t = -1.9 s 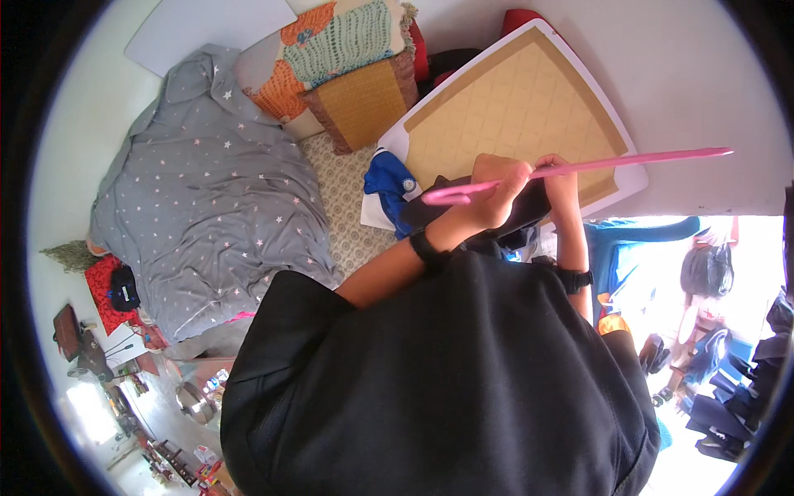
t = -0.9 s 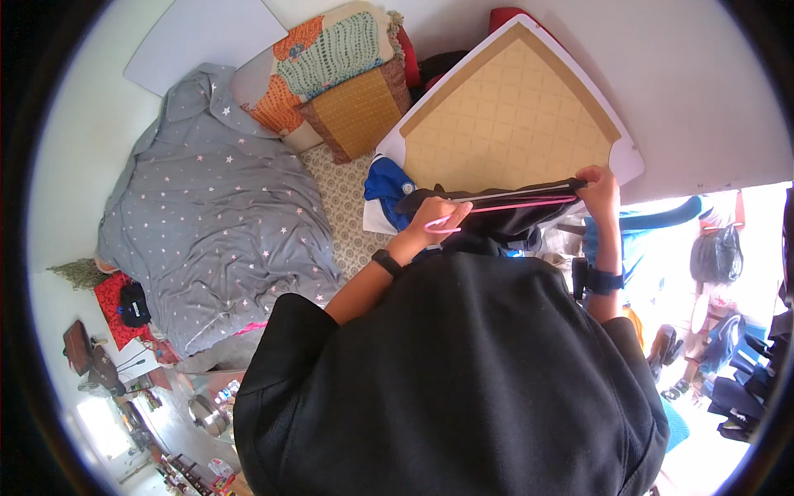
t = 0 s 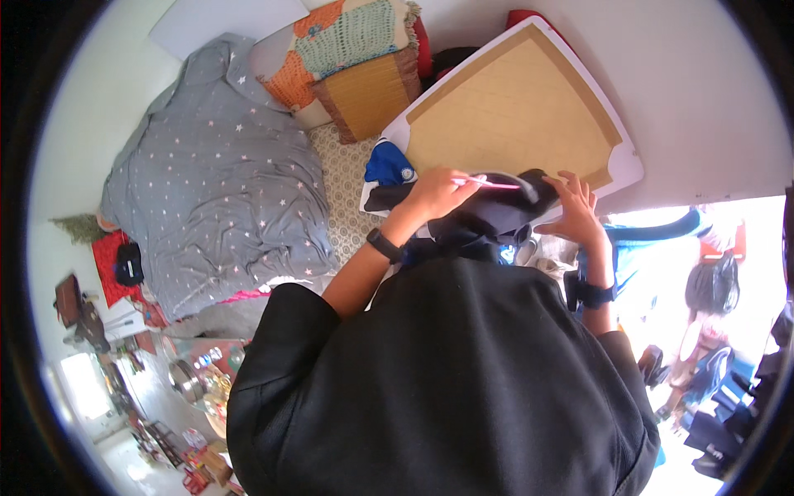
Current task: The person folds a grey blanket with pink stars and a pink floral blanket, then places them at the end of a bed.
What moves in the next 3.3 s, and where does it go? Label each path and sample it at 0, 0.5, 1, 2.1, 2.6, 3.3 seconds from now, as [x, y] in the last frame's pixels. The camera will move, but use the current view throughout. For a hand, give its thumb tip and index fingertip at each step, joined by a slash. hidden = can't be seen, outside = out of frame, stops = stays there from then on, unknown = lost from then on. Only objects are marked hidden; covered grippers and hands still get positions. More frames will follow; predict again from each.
bright pink plastic hanger: [490, 185] [582, 125] hidden outside outside outside
black T-shirt: [490, 213] [520, 192] [656, 242] outside outside outside
left hand: [478, 184]/[474, 185] [479, 190]/[463, 131] [436, 295]/[442, 273] outside outside outside
right hand: [547, 227]/[551, 181] [634, 187]/[642, 196] [705, 386]/[706, 383] outside outside outside

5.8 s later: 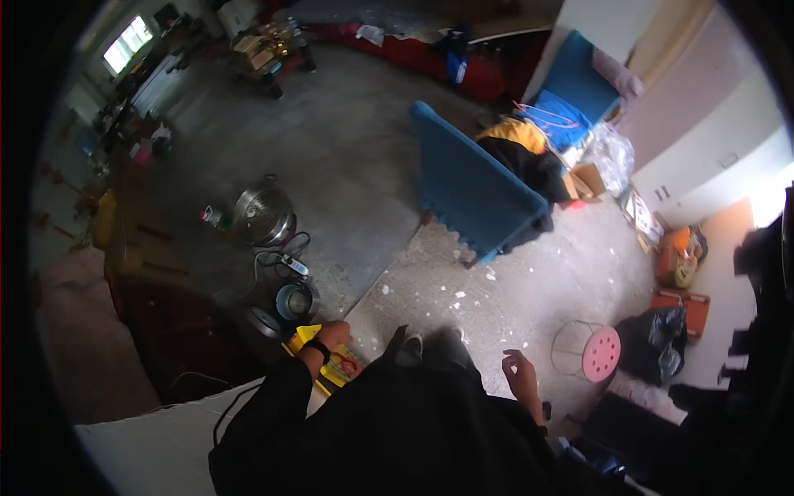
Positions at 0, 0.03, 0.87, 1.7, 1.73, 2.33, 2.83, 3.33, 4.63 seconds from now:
pale pink plastic hanger: [548, 117] [548, 117] [548, 117] [548, 117] [548, 117] [539, 101] [460, 46] [439, 26] [445, 9]
left hand: [350, 337]/[344, 334] [351, 337]/[347, 335] [325, 208]/[326, 213] [475, 113]/[477, 114] [480, 113]/[483, 114] [514, 101]/[518, 99] [445, 33]/[443, 35] [439, 22]/[439, 25] [439, 7]/[437, 9]
right hand: [505, 362]/[507, 354] [502, 353]/[504, 345] [426, 184]/[430, 187] [403, 178]/[417, 192] [406, 174]/[419, 189] [486, 125]/[490, 131] [477, 56]/[480, 57] [442, 26]/[446, 26] [460, 22]/[461, 23]

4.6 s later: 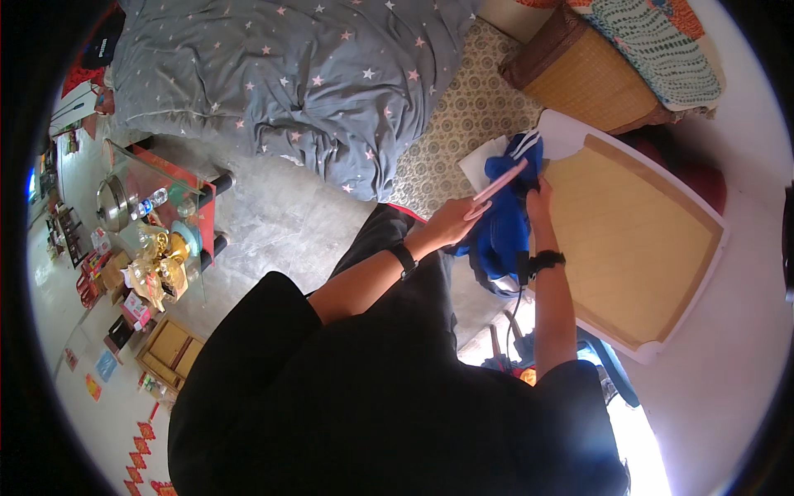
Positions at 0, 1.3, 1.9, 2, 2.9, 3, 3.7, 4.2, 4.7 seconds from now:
blue and navy track jacket: [502, 217] [585, 283] [564, 339] [572, 348] [583, 347] [585, 341] [629, 292] [597, 302] [582, 349]
pale pink plastic hanger: [496, 188] [546, 306] [606, 318] [609, 327] [638, 384] [641, 381] [650, 364] [656, 350] [629, 393]
left hand: [481, 211]/[470, 213] [572, 352]/[577, 348] [530, 300]/[542, 266] [511, 273]/[522, 238] [563, 296]/[568, 284] [600, 285]/[601, 271] [635, 457]/[646, 448] [635, 432]/[661, 431] [617, 437]/[626, 417]
right hand: [531, 186]/[532, 175] [588, 419]/[610, 416] [655, 421]/[648, 419] [657, 434]/[651, 430] [638, 479]/[628, 468] [637, 473]/[626, 464] [633, 395]/[613, 390] [631, 410]/[610, 411] [632, 431]/[609, 432]

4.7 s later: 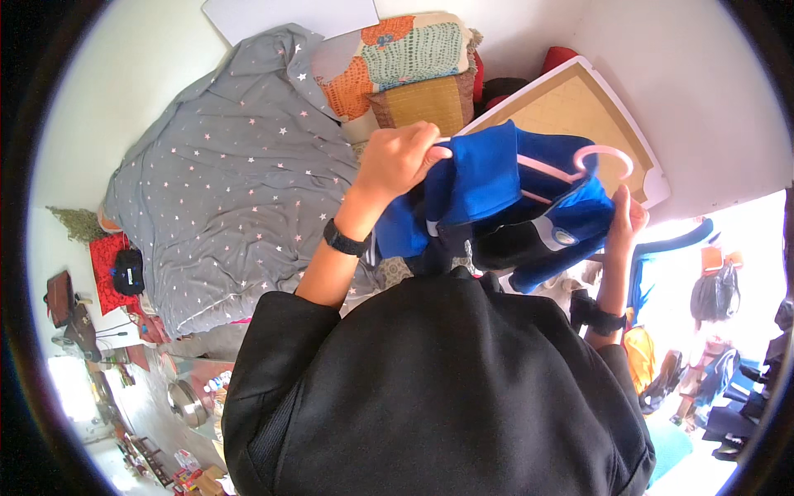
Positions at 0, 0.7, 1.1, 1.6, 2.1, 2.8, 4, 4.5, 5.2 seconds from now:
blue and navy track jacket: [502, 205] [507, 214] [504, 218] [509, 224] [526, 241] [559, 372] outside outside [665, 494]
pale pink plastic hanger: [564, 174] [547, 191] [535, 189] [548, 205] [571, 232] [570, 397] outside outside outside
left hand: [452, 150]/[427, 140] [488, 193]/[456, 176] [469, 183]/[435, 171] [473, 200]/[445, 181] [475, 230]/[456, 198] [546, 356]/[533, 316] outside outside outside/[682, 495]
right hand: [626, 185]/[619, 217] [599, 191]/[601, 209] [615, 202]/[604, 218] [631, 207]/[616, 223] [654, 239]/[634, 254] [590, 452]/[578, 453] outside outside outside

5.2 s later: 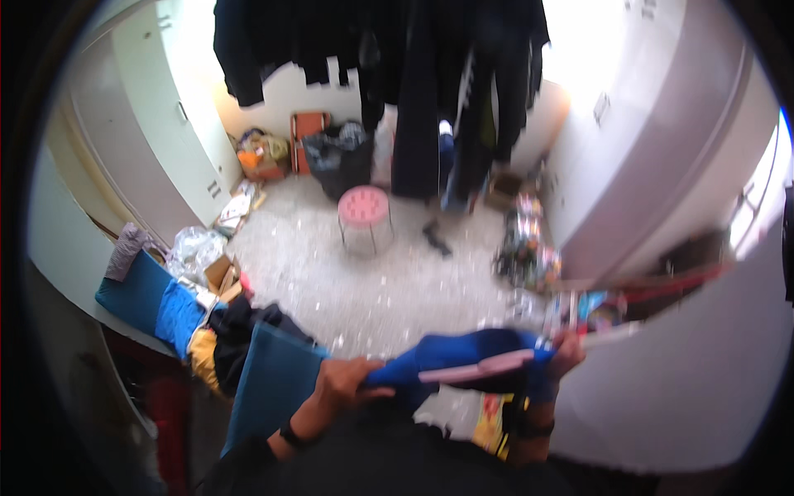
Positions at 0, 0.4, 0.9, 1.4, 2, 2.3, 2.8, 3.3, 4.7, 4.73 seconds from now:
blue and navy track jacket: [459, 366] [533, 216] [533, 45] [485, 34] [474, 80] [474, 80] hidden hidden hidden hidden
pale pink plastic hanger: [481, 367] [573, 160] outside hidden hidden hidden hidden hidden hidden hidden
left hand: [392, 389]/[379, 368] [488, 156]/[497, 135] outside outside [478, 206]/[470, 198] [502, 374]/[504, 380] [494, 412]/[496, 411] [463, 472]/[466, 470] outside outside
right hand: [560, 339]/[551, 350] [631, 168]/[622, 182] outside outside [512, 143]/[506, 141] [479, 214]/[474, 215] [388, 336]/[388, 336] [327, 470]/[324, 467] outside outside

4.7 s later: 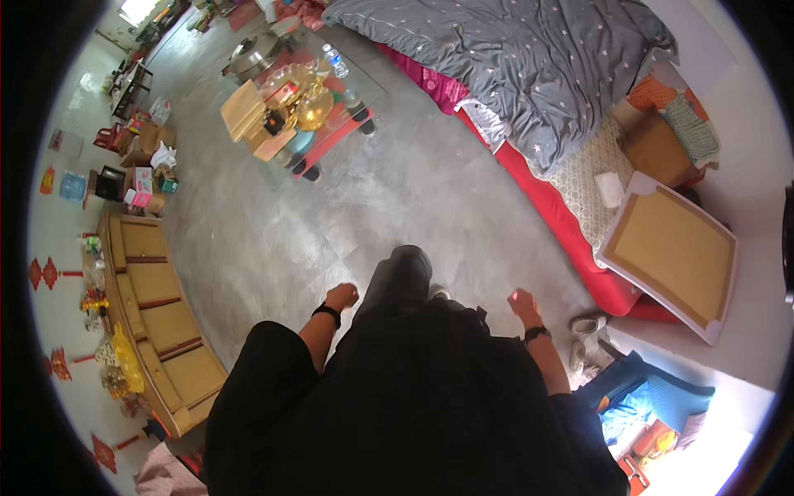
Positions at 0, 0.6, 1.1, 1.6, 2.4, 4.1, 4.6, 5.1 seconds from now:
grey blanket with pink stars: [521, 56] [521, 56] [521, 56] [509, 40] [517, 16] [482, 15] [472, 13] [488, 30]
left hand: [357, 297]/[356, 297] [402, 133]/[401, 132] [454, 68]/[465, 59] [441, 61]/[443, 61] [469, 56]/[467, 58] [486, 9]/[490, 6] [450, 12]/[454, 9] [452, 12]/[458, 11]
right hand: [511, 304]/[514, 304] [506, 203]/[512, 200] [522, 158]/[541, 140] [537, 158]/[538, 157] [590, 93]/[596, 92] [580, 56]/[581, 52] [577, 77]/[579, 78] [562, 99]/[564, 98]

